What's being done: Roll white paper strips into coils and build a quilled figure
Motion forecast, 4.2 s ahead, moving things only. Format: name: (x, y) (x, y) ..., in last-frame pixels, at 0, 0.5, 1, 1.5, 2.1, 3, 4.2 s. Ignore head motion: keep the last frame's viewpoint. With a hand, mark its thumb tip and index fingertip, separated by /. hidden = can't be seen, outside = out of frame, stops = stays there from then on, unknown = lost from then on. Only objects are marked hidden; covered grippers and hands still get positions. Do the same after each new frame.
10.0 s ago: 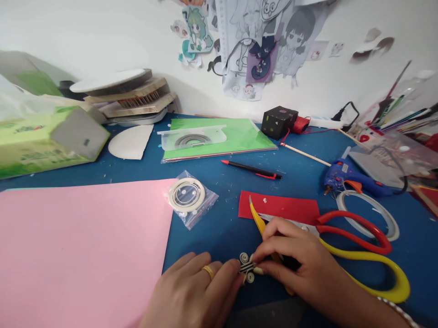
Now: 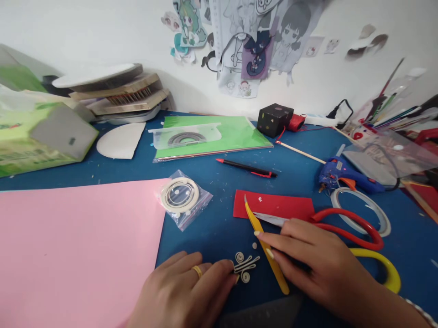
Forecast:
small white bead: (255, 245) (257, 248) (267, 245) (272, 247) (268, 259) (260, 263) (259, 262)
right hand: (278, 251)/(257, 239) (263, 244)/(256, 251) (275, 245)/(266, 246) (275, 248)/(262, 242) (272, 259)/(264, 262) (260, 265)/(259, 263) (263, 262)/(258, 264)

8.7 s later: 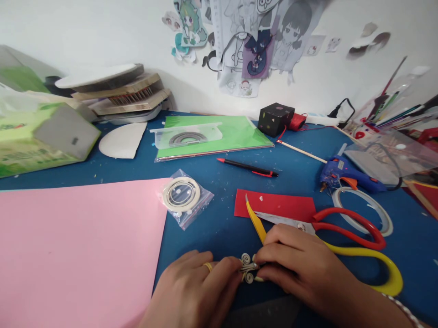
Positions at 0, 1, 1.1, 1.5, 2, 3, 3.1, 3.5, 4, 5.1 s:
small white bead: (257, 266) (255, 266) (257, 265) (255, 283) (255, 283) (274, 255) (277, 248) (279, 234) (254, 269) (254, 269)
left hand: (237, 273)/(239, 273) (236, 273)/(241, 273) (237, 273)/(240, 273) (232, 270)/(239, 268) (229, 266)/(235, 267) (233, 269)/(237, 271) (233, 271)/(236, 276) (233, 275)/(232, 282) (232, 272)/(239, 278) (232, 272)/(238, 278)
right hand: (262, 269)/(257, 267) (263, 262)/(259, 269) (266, 263)/(259, 267) (334, 214)/(315, 231) (264, 290)/(256, 285) (276, 258)/(278, 253) (278, 252)/(283, 250) (279, 241)/(279, 236) (258, 270)/(254, 269) (258, 274)/(254, 270)

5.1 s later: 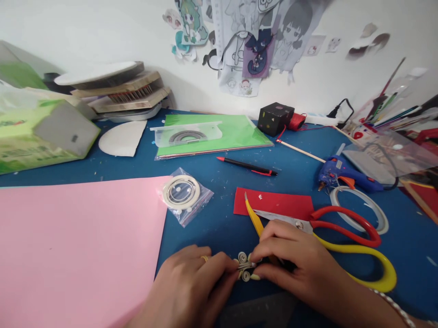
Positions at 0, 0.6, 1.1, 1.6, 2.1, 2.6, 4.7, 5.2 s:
white quilled paper figure: (244, 266) (245, 266) (244, 267) (244, 266) (244, 265) (236, 250) (245, 262) (246, 263)
small white bead: (253, 265) (253, 264) (253, 265) (253, 264) (252, 264) (244, 246) (259, 258) (260, 258)
left hand: (231, 268)/(237, 274) (231, 270)/(237, 276) (232, 269)/(238, 275) (230, 270)/(238, 276) (230, 268)/(234, 273) (226, 255)/(225, 258) unknown
right hand: (257, 270)/(253, 267) (258, 265)/(251, 265) (256, 266)/(250, 263) (259, 266)/(252, 262) (329, 195)/(313, 214) (306, 205)/(296, 226) (263, 261)/(257, 256) (265, 261)/(259, 254)

